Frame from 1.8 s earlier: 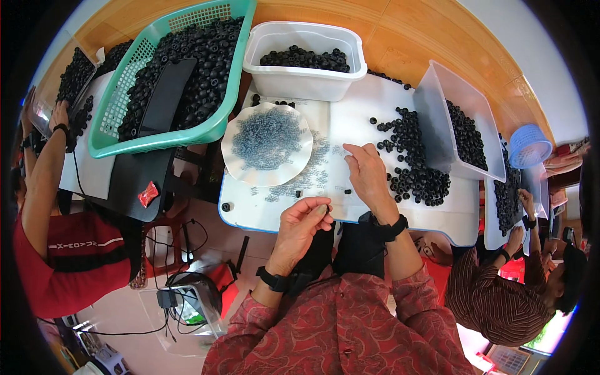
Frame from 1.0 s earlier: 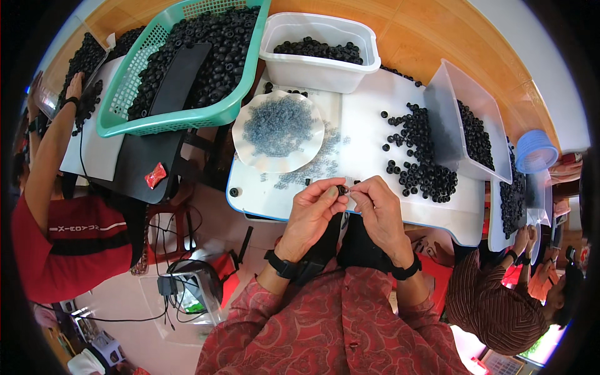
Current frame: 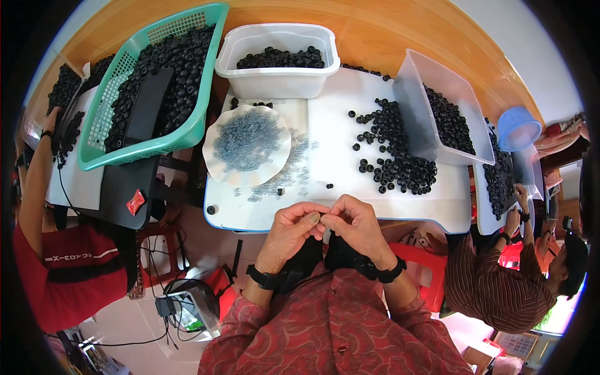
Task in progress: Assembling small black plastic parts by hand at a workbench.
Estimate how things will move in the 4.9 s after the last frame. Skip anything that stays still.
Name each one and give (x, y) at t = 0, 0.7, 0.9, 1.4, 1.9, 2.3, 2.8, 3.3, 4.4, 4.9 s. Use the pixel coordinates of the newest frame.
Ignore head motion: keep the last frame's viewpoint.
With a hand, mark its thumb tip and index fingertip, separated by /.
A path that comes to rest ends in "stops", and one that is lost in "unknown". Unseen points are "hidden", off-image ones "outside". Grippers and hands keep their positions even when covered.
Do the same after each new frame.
small black cylindrical insert: (329, 186) (329, 186) (329, 186) (329, 186) (331, 185) (329, 196) (326, 203) (322, 205) hidden (323, 205)
right hand: (325, 218)/(333, 218) (378, 164)/(374, 152) (376, 159)/(368, 141) (347, 182)/(345, 174) (338, 189)/(338, 182) (335, 201)/(333, 195) (333, 208)/(331, 200) (329, 211)/(327, 203) unknown

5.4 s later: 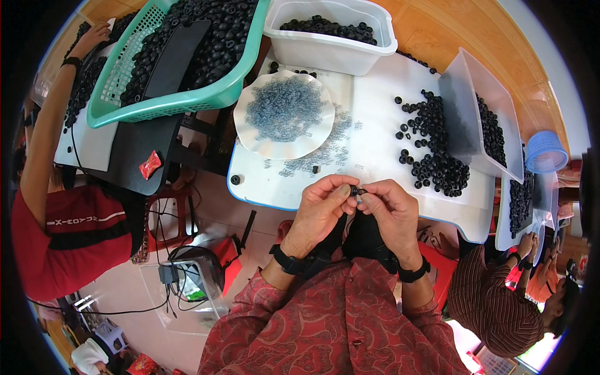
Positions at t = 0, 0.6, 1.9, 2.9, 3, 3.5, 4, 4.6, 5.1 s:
left hand: (344, 187)/(355, 179) (344, 188)/(355, 180) (343, 187)/(354, 179) (347, 187)/(353, 181) (349, 182)/(355, 177) (363, 155)/(364, 153) (363, 157)/(364, 155) (366, 168)/(366, 161) (369, 171)/(368, 157)
right hand: (365, 196)/(365, 189) (364, 197)/(365, 189) (364, 197)/(363, 188) (360, 196)/(361, 189) (362, 190)/(363, 184) (368, 165)/(370, 162) (369, 164)/(370, 161) (379, 160)/(379, 147) (373, 163)/(359, 142)

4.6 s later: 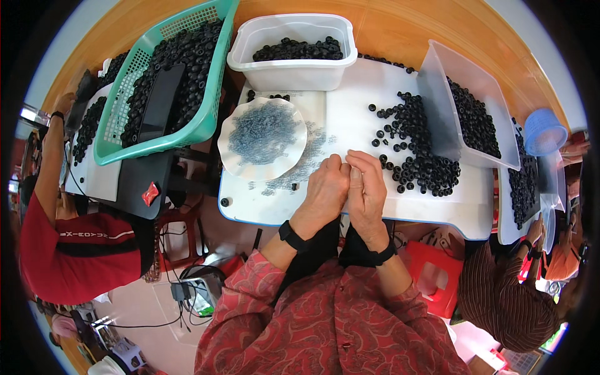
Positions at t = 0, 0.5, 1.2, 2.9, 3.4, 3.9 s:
black plastic ring: hidden hidden hidden (351, 186) (358, 205) (359, 205)
small black cylindrical insert: hidden hidden hidden (357, 188) (363, 207) (359, 205)
left hand: (347, 180)/(346, 172) (352, 182)/(350, 168) (348, 177)/(351, 168) (350, 195)/(354, 177) (358, 211)/(363, 194) (358, 215)/(362, 198)
right hand: (354, 171)/(353, 158) (345, 174)/(333, 156) (367, 162)/(357, 144) (361, 193)/(362, 186) (372, 208)/(370, 205) (370, 209)/(369, 202)

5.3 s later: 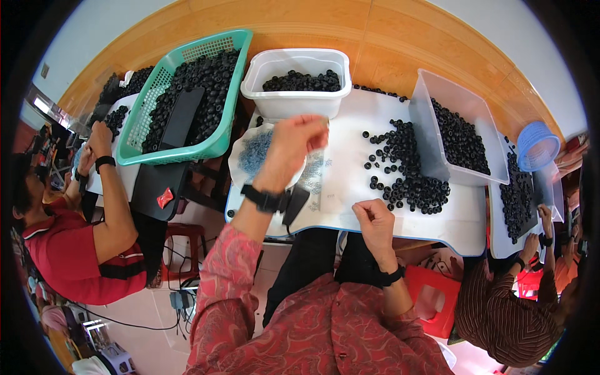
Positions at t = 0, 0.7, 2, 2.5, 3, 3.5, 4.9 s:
black plastic ring: (367, 166) (367, 166) (367, 166) (367, 166) hidden hidden (350, 211)
left hand: (323, 121)/(326, 122) (327, 194)/(327, 186) (337, 206)/(338, 208) (354, 205)/(353, 208) (363, 173)/(368, 163) (360, 176)/(358, 171) (342, 212)/(351, 204)

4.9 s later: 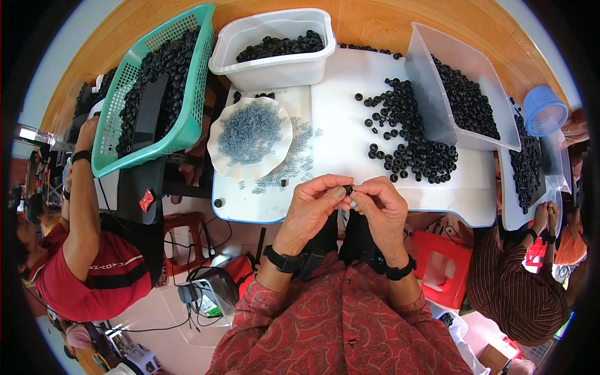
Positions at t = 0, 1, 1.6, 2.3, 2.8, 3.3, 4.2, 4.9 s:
black plastic ring: (348, 189) (344, 196) (338, 192) (331, 192) (337, 186) (339, 188) (341, 190) (338, 193)
small black cylindrical insert: (374, 130) (374, 130) (374, 130) (364, 158) (355, 183) (350, 188) (350, 190) (345, 195)
left hand: (339, 190)/(349, 179) (336, 195)/(346, 186) (332, 191)/(340, 184) (326, 192)/(335, 183) (328, 187)/(339, 175) (330, 189)/(341, 177) (334, 192)/(342, 177) (333, 195)/(341, 183)
right hand: (356, 195)/(357, 190) (349, 196)/(351, 196) (385, 141)/(382, 135) (378, 140)/(375, 132) (360, 183)/(355, 175) (353, 192)/(354, 184) (351, 193)/(353, 187) (348, 202)/(350, 189)

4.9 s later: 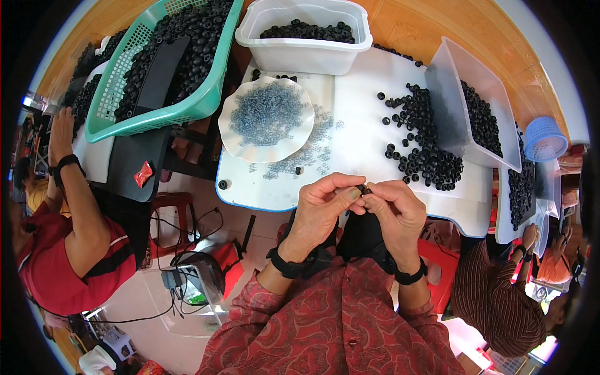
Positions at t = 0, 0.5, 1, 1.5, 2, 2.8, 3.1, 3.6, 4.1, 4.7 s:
small black cylindrical insert: (367, 191) (367, 191) (364, 189) (362, 187) (362, 189) (354, 194) hidden hidden hidden hidden
left hand: (353, 190)/(362, 178) (349, 189)/(359, 176) (345, 185)/(357, 174) (344, 185)/(355, 174) (347, 189)/(356, 176) (341, 190)/(348, 183) (342, 186)/(348, 181) (341, 162)/(344, 159) (341, 164)/(345, 159) (357, 181)/(355, 164)
right hand: (367, 198)/(371, 186) (370, 196)/(371, 187) (368, 197)/(368, 187) (366, 196)/(365, 185) (364, 196)/(364, 186) (356, 200)/(356, 189) (353, 193)/(354, 184) (347, 171)/(348, 165) (353, 168)/(352, 164) (339, 172)/(333, 151)

